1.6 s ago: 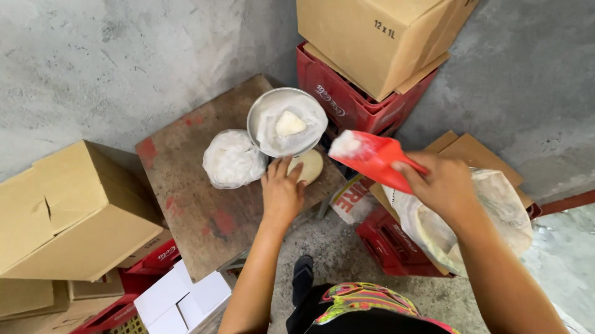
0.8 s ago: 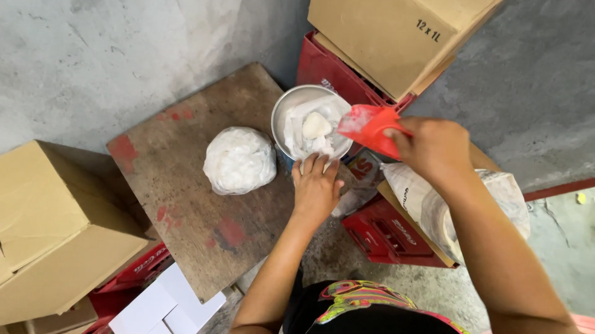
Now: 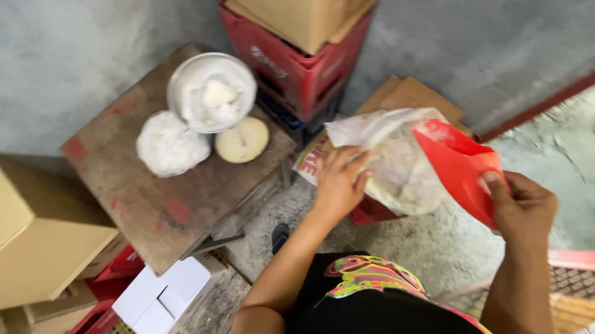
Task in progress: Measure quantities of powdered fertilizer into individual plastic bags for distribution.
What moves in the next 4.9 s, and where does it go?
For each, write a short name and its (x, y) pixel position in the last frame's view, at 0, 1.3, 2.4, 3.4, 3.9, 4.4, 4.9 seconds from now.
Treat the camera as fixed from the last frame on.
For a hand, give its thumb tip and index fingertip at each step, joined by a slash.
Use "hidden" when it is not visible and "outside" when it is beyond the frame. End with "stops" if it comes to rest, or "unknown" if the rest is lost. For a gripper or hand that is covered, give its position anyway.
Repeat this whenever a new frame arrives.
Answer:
red plastic scoop: (462, 172) (411, 159) (394, 170) (388, 177) (414, 184) (434, 174) (267, 119)
left hand: (372, 177)/(370, 157) (361, 159)/(359, 142) (360, 164)/(360, 148) (361, 165)/(359, 149) (354, 166)/(349, 146) (282, 163)/(274, 146) (196, 127)/(171, 105)
right hand: (491, 175)/(490, 181) (415, 164)/(423, 166) (402, 176)/(408, 179) (395, 181)/(402, 185) (432, 194)/(437, 188) (467, 183)/(477, 175) (292, 122)/(301, 108)

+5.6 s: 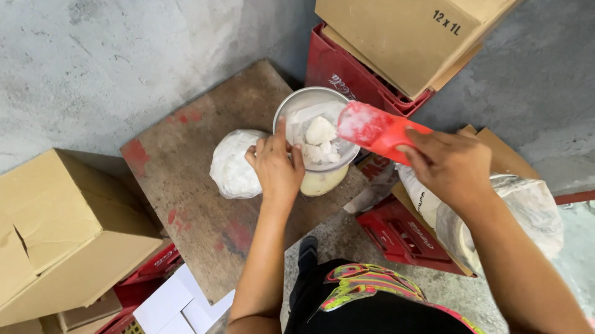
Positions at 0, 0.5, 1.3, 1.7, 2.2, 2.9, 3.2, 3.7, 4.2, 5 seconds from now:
red plastic scoop: (381, 133) (545, 214) (506, 225) (505, 229) (512, 233) (523, 233) (510, 239) (508, 222) (508, 237) (584, 261)
left hand: (295, 148)/(279, 119) (473, 205)/(473, 178) (493, 231)/(491, 205) (499, 232)/(497, 207) (498, 231)/(497, 207) (488, 232)/(488, 208) (489, 231)/(489, 207) (485, 230)/(485, 206) (486, 229)/(485, 205) (492, 225)/(491, 203)
right hand: (401, 153)/(406, 136) (580, 237)/(583, 230) (512, 234)/(513, 238) (515, 237)/(516, 238) (517, 243)/(520, 248) (528, 241)/(531, 243) (514, 247)/(519, 252) (512, 230)/(516, 232) (513, 247)/(518, 252) outside

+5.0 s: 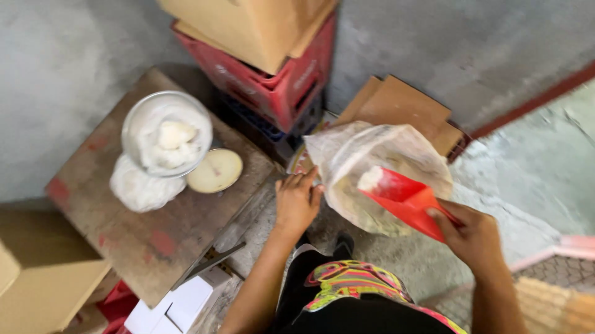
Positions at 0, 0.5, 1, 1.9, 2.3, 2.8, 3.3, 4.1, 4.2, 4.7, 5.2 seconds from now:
red plastic scoop: (404, 199) (278, 164) (187, 135) (393, 205) (378, 195) (354, 189) stops
small clear plastic bag of white powder: (171, 137) (171, 137) (171, 137) (171, 137) (171, 137) (171, 137) (169, 148) (153, 137) (151, 138) (136, 136) (129, 121)
left hand: (322, 187)/(315, 167) (212, 186)/(199, 169) (172, 184)/(165, 171) (338, 229)/(335, 212) (336, 242)/(331, 226) (198, 215)/(189, 202) (138, 166)/(132, 163) (115, 137)/(107, 141) (102, 132)/(94, 135) (80, 109)/(58, 90) (167, 127)/(100, 100)
right hand: (432, 213)/(439, 202) (303, 169)/(302, 152) (192, 146)/(193, 131) (416, 213)/(419, 204) (399, 200)/(398, 184) (267, 178)/(256, 165) (188, 143)/(184, 126) (148, 98)/(146, 90) (144, 96)/(141, 87) (115, 123)/(113, 114) (61, 93)/(59, 85)

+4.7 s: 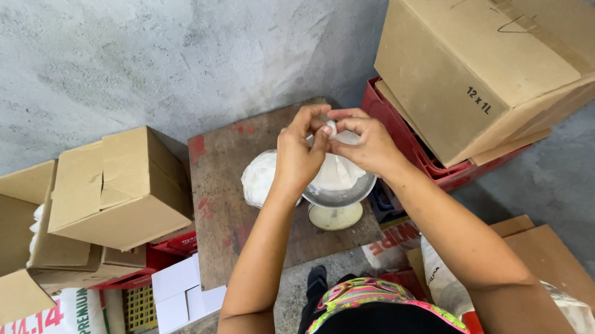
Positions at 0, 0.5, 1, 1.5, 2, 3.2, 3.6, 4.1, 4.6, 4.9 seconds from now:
small clear plastic bag of white powder: (335, 163) (335, 147) (343, 161) (345, 167) (325, 177) (329, 187) (342, 149) (339, 176) (334, 165) (335, 169)
left hand: (326, 128)/(326, 107) (352, 165)/(320, 115) (347, 156)/(344, 151) (348, 170)/(345, 170) (329, 164)/(317, 153) (335, 178)/(330, 172) (338, 145)/(342, 138) (324, 156)/(330, 151) (319, 156)/(328, 145) (331, 157)/(328, 155)
right hand: (328, 144)/(331, 136) (326, 110)/(329, 104) (421, 147)/(421, 143) (381, 141)/(387, 117) (356, 163)/(348, 154) (379, 176)/(374, 180) (349, 201)/(330, 198) (345, 146)/(339, 140) (333, 167)/(338, 150) (340, 163)/(339, 156)

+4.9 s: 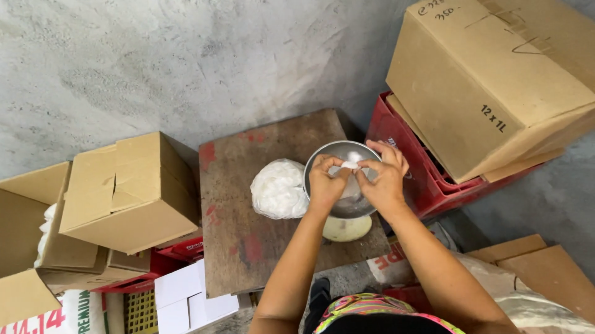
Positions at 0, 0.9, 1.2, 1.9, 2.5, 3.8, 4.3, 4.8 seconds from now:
small clear plastic bag of white powder: (350, 178) (346, 188) (343, 189) (344, 188) (346, 192) outside outside outside
left hand: (348, 167)/(345, 165) (341, 167)/(339, 168) (341, 165)/(342, 168) (340, 184)/(335, 180) (335, 198)/(331, 192) outside outside outside
right hand: (357, 173)/(357, 166) (354, 169)/(355, 166) (351, 179)/(349, 170) (360, 180)/(360, 162) (364, 185)/(358, 177) outside outside outside

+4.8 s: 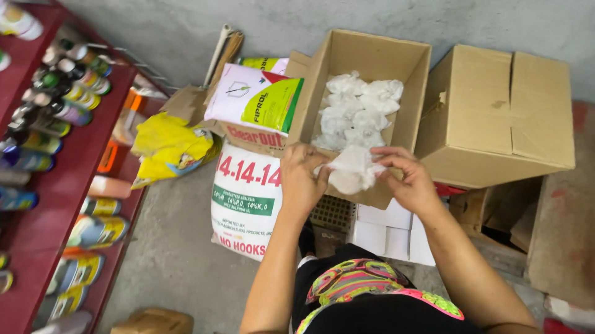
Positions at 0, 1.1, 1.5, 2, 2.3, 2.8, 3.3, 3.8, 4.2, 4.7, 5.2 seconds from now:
small clear plastic bag of white powder: (352, 171) (328, 70) (331, 61) (331, 61) (331, 61) (331, 61) (331, 61) hidden hidden hidden hidden
left hand: (330, 169)/(327, 163) (317, 90)/(318, 87) (313, 91)/(303, 77) (335, 102)/(336, 79) (356, 131)/(364, 105) (459, 249)/(483, 218) outside outside outside outside outside
right hand: (378, 174)/(375, 167) (337, 92)/(340, 88) (330, 89)/(338, 74) (347, 109)/(366, 96) (370, 145)/(396, 136) (456, 265)/(496, 265) outside outside outside outside outside

